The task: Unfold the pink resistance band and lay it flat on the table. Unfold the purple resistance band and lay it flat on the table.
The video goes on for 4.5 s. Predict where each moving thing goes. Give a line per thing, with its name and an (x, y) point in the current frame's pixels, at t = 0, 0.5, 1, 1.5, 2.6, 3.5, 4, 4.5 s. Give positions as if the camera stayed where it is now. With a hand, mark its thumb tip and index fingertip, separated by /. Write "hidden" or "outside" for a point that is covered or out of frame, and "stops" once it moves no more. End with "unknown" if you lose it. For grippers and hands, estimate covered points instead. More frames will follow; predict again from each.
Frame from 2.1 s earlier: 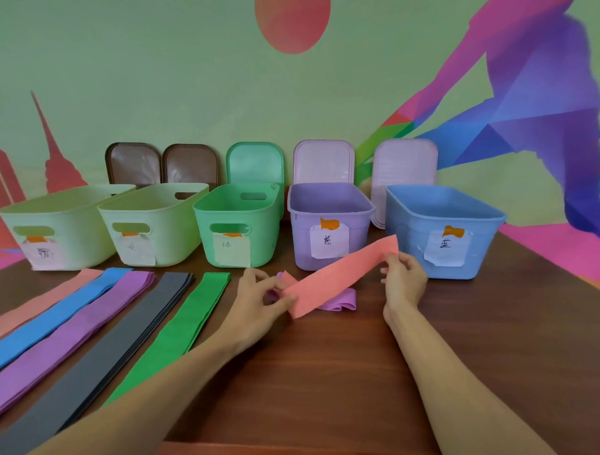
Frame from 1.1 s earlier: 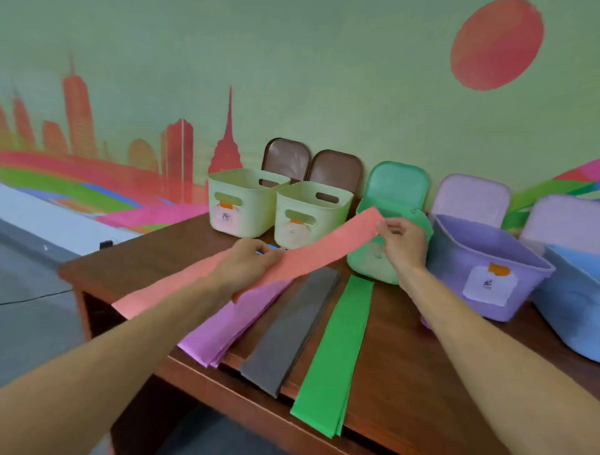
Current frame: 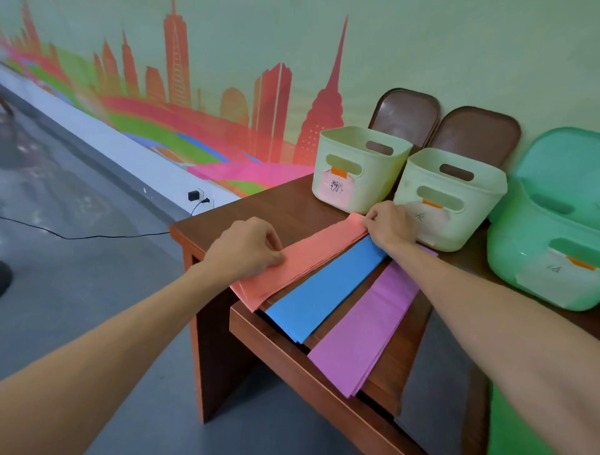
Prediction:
pink resistance band: (302, 257) (305, 256) (291, 239) stops
purple resistance band: (591, 373) (591, 373) (591, 373) (591, 373) outside outside (508, 322) (379, 285)
left hand: (286, 255)/(280, 252) (289, 253)/(281, 250) (423, 269)/(429, 267) outside outside outside outside/(573, 376) (392, 301)/(376, 309)
right hand: (368, 217)/(366, 226) (366, 216)/(371, 219) (467, 266)/(464, 266) outside outside outside outside (453, 232)/(457, 223)

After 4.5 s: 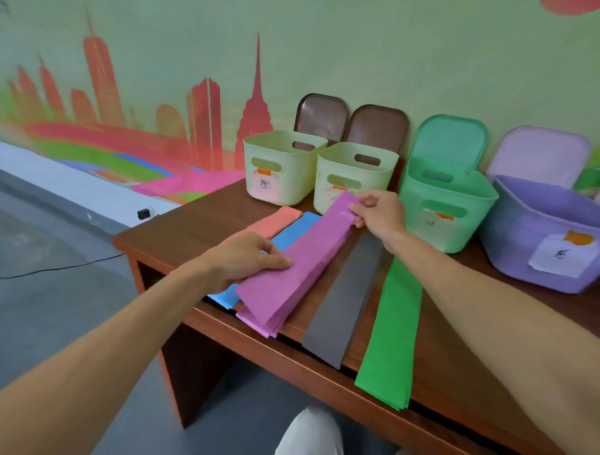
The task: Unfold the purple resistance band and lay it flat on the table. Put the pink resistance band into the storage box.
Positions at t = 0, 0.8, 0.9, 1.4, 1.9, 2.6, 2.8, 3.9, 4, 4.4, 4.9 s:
purple resistance band: (302, 258) (295, 276) (295, 277) (281, 123) stops
left hand: (296, 262)/(286, 271) (293, 280)/(280, 271) (292, 280)/(276, 268) (325, 258)/(327, 248) (365, 252)/(366, 250) (340, 205)/(339, 206) (345, 146)/(344, 151) outside outside (311, 18)/(309, 32) (273, 148)/(274, 152)
right hand: (352, 207)/(355, 200) (332, 227)/(340, 227) (333, 226)/(342, 223) (359, 241)/(358, 242) (429, 255)/(426, 254) (365, 222)/(366, 215) (374, 164)/(374, 163) outside outside (342, 21)/(345, 32) (297, 161)/(301, 169)

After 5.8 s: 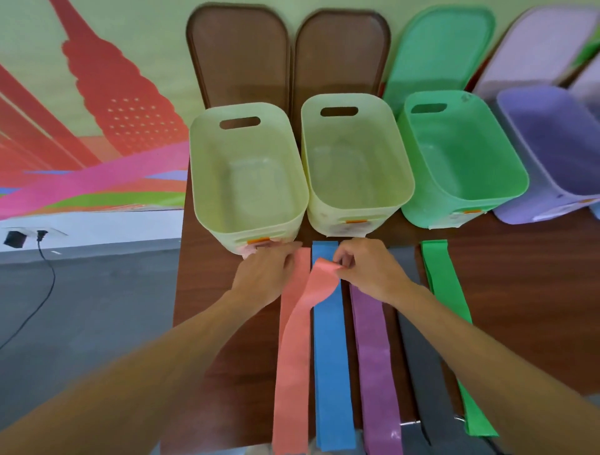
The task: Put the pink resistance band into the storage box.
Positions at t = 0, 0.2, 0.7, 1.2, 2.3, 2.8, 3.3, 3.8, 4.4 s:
pink resistance band: (294, 347) (295, 347) (298, 347) (298, 347) (309, 95) (273, 107) (275, 187) (265, 211) (265, 211)
pink resistance band: (293, 286) (293, 286) (296, 292) (291, 304) (163, 92) (197, 90) (235, 187) (232, 207) (232, 207)
left hand: (288, 251)/(302, 237) (295, 250)/(301, 240) (294, 259)/(296, 248) (295, 258)/(296, 255) outside outside (212, 118)/(211, 121) (191, 163)/(198, 168) (256, 292)/(260, 296)
right hand: (337, 270)/(333, 263) (343, 281)/(345, 275) (339, 274)/(341, 270) (338, 274)/(339, 270) outside outside (278, 115)/(276, 124) (297, 170)/(293, 179) (317, 264)/(320, 258)

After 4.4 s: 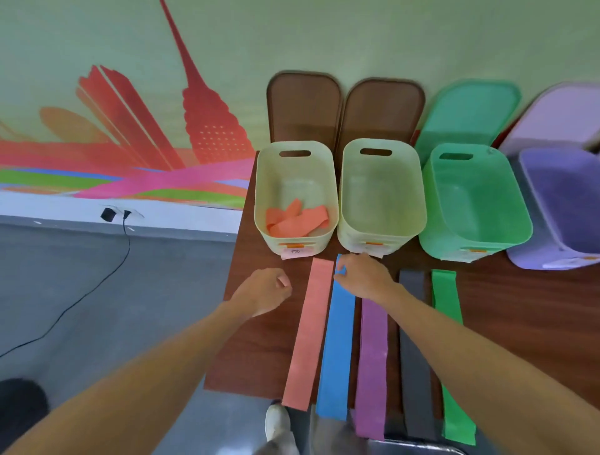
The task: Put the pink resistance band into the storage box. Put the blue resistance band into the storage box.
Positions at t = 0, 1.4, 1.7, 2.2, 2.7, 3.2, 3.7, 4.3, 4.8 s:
pink resistance band: (308, 333) (309, 336) (307, 340) (310, 252) (298, 177) (310, 205) stops
blue resistance band: (337, 342) (337, 342) (337, 342) (337, 342) (337, 342) (337, 342) (337, 342) (337, 342) (366, 318)
left hand: (288, 285)/(290, 289) (296, 308)/(296, 300) (308, 313)/(302, 294) (297, 268)/(285, 275) (290, 171)/(290, 174) (309, 206)/(315, 206) (325, 275)/(335, 277) (349, 284)/(346, 257) (347, 273)/(346, 259)
right hand: (336, 273)/(340, 270) (329, 269)/(331, 265) (320, 275)/(320, 273) (340, 196)/(335, 195) (358, 134)/(356, 128) (351, 194)/(345, 194) (390, 270)/(388, 272) (414, 272)/(410, 273) (411, 276)/(407, 275)

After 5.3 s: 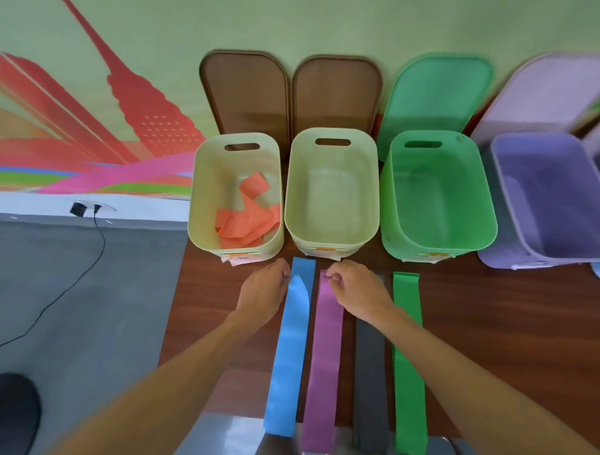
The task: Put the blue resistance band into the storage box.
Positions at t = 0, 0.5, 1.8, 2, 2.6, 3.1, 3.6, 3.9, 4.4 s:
blue resistance band: (291, 349) (282, 352) (489, 254) (583, 261) outside outside outside stops
blue resistance band: (306, 267) (298, 297) (531, 258) outside outside outside outside stops
left hand: (287, 275)/(285, 273) (262, 278)/(267, 274) (561, 172)/(562, 163) outside outside outside outside (599, 196)/(588, 195) (323, 271)/(324, 262)
right hand: (332, 278)/(327, 275) (305, 274)/(302, 258) outside outside outside outside outside outside (375, 260)/(377, 244)

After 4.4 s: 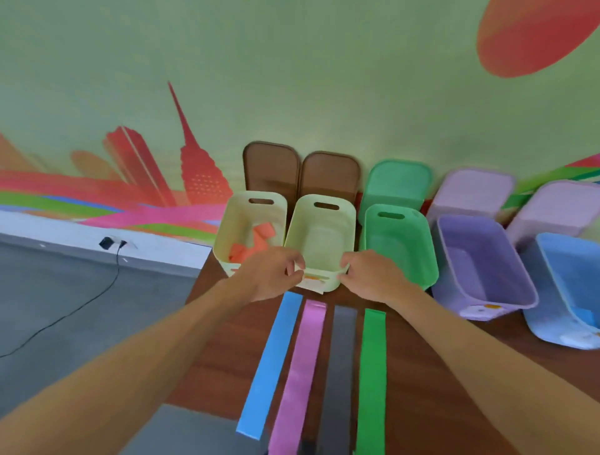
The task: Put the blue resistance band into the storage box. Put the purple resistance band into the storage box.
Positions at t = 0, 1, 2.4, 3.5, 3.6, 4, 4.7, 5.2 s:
blue resistance band: (271, 361) (264, 370) (470, 253) (574, 305) (574, 305) (574, 305) hidden hidden
left hand: (300, 271)/(302, 269) (283, 303)/(288, 298) (445, 215)/(442, 211) (574, 267)/(582, 268) (548, 267)/(566, 268) (420, 275)/(424, 276) (286, 320)/(293, 319) (305, 314)/(303, 305)
right hand: (336, 272)/(340, 265) (331, 308)/(331, 306) (496, 242)/(492, 239) outside outside/(599, 271) (472, 275)/(466, 280) (341, 312)/(336, 314) (349, 326)/(344, 323)

